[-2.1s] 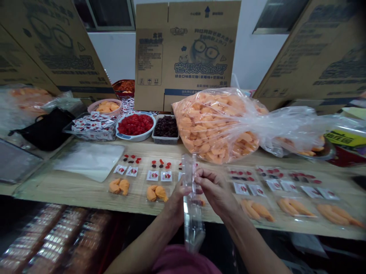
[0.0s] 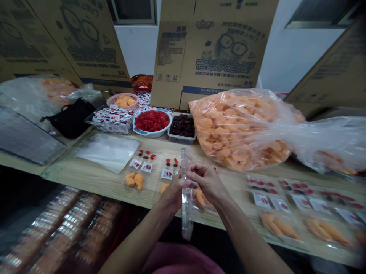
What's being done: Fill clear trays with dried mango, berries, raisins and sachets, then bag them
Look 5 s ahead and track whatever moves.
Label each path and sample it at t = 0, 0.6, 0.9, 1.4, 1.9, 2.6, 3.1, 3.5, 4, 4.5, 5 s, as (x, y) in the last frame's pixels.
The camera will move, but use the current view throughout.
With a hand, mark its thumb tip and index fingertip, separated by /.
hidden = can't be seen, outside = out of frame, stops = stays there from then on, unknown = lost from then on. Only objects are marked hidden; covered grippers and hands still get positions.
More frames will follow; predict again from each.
stack of clear plastic lids: (186, 194) (185, 194) (183, 192) (179, 191) (179, 191) (179, 191) (176, 191) (163, 183) (128, 176) (154, 178) (155, 180)
clear plastic lid: hidden hidden hidden hidden hidden hidden (192, 192) (176, 194) (173, 182) stops
right hand: (185, 173)/(187, 174) (184, 172)/(184, 175) (186, 168)/(189, 174) (180, 168)/(181, 174) (179, 167)/(181, 173) (177, 167)/(180, 172) (175, 165)/(179, 170) (160, 169)/(166, 173) (181, 169)/(190, 165) (182, 172)/(178, 167) (178, 166)/(176, 164)

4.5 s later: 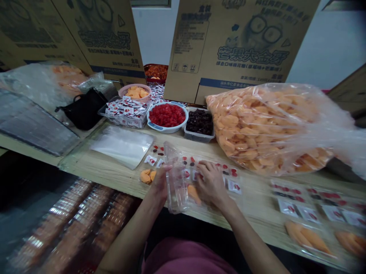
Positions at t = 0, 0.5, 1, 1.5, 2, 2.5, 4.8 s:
stack of clear plastic lids: (175, 179) (175, 180) (178, 185) (157, 176) (134, 170) (123, 168) outside
clear plastic lid: hidden hidden (189, 187) (189, 181) (176, 179) (156, 166) (154, 166)
left hand: (172, 166)/(180, 159) (176, 169)/(180, 159) (187, 172)/(190, 162) (164, 164)/(167, 155) (131, 154)/(136, 146) (116, 156)/(130, 150) unknown
right hand: (201, 173)/(196, 167) (197, 166)/(194, 164) (187, 164)/(187, 168) (194, 154)/(196, 161) (179, 159)/(183, 158) (166, 161)/(172, 154) outside

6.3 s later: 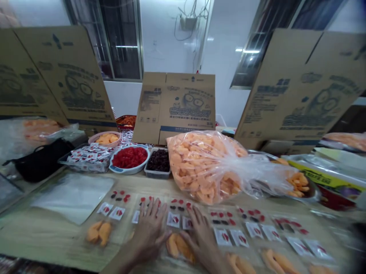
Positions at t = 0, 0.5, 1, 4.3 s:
large plastic bag of dried mango: (207, 165) (207, 165) (212, 164) (206, 157)
left hand: (169, 228)/(168, 204) (164, 175)/(162, 173) (163, 177)/(161, 174) (184, 155)/(182, 151)
right hand: (182, 231)/(183, 210) (174, 189)/(170, 180) (176, 174)/(174, 167) (275, 171)/(278, 177)

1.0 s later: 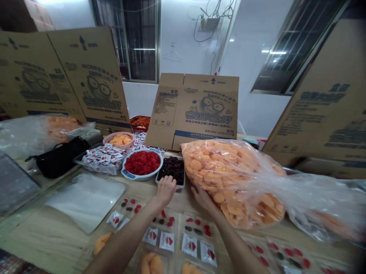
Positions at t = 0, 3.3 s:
left hand: (176, 189)/(174, 185) (206, 171)/(204, 165)
right hand: (191, 188)/(188, 178) (338, 210)/(342, 218)

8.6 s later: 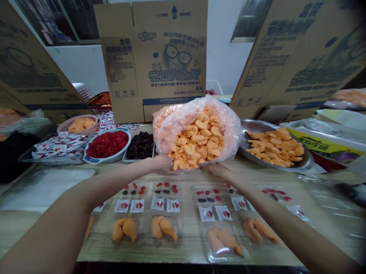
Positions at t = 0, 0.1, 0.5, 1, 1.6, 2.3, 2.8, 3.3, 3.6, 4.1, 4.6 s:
clear plastic lid: (93, 215) (93, 215) (93, 215) (93, 215) (93, 215) (93, 215) (90, 211) (97, 214) (102, 212) (102, 212) (83, 227)
large plastic bag of dried mango: (196, 134) (196, 133) (195, 137) (192, 146) (114, 165) stops
clear tray of mango, berries and sachets: (93, 216) (93, 216) (93, 216) (93, 216) (93, 216) (93, 216) (90, 212) (97, 215) (102, 213) (102, 213) (83, 228)
left hand: (178, 174)/(172, 170) (183, 165)/(176, 165) (180, 155)/(176, 159) (178, 179)/(179, 177) (103, 219)/(98, 203) (83, 209)/(82, 197) (71, 206)/(64, 199) (77, 201)/(70, 195) (73, 202)/(69, 199) (62, 202)/(69, 202) (68, 197)/(73, 198)

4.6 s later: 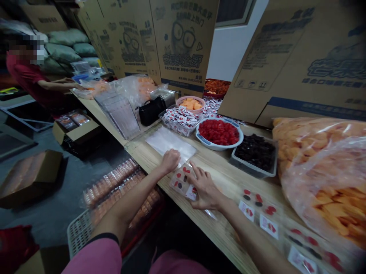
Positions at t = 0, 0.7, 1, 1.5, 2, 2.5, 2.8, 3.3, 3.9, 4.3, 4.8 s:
clear plastic lid: (193, 190) (197, 177) (194, 171) (188, 167) (182, 162) (210, 177) (205, 177) stops
clear tray of mango, berries and sachets: (193, 191) (197, 177) (194, 172) (188, 167) (182, 163) (210, 178) (204, 178) stops
flat clear packaging bag: (170, 146) (170, 147) (171, 146) (171, 147) (181, 161) (209, 180) (203, 180) (202, 183) stops
left hand: (179, 157)/(179, 159) (176, 169)/(181, 167) (176, 169)/(179, 171) (181, 163)/(184, 160) (195, 171)/(198, 170) (207, 203)/(216, 204) (196, 200)/(207, 201) (186, 169)/(183, 166) (181, 165)/(180, 164) stops
right hand: (193, 201)/(184, 174) (191, 181)/(191, 158) (185, 179)/(185, 154) (180, 175)/(186, 153) (196, 179)/(199, 178) (201, 200)/(202, 196) (212, 215)/(210, 216) (230, 199)/(255, 194) (231, 197)/(249, 189) (231, 198)/(248, 189) (233, 201)/(248, 188)

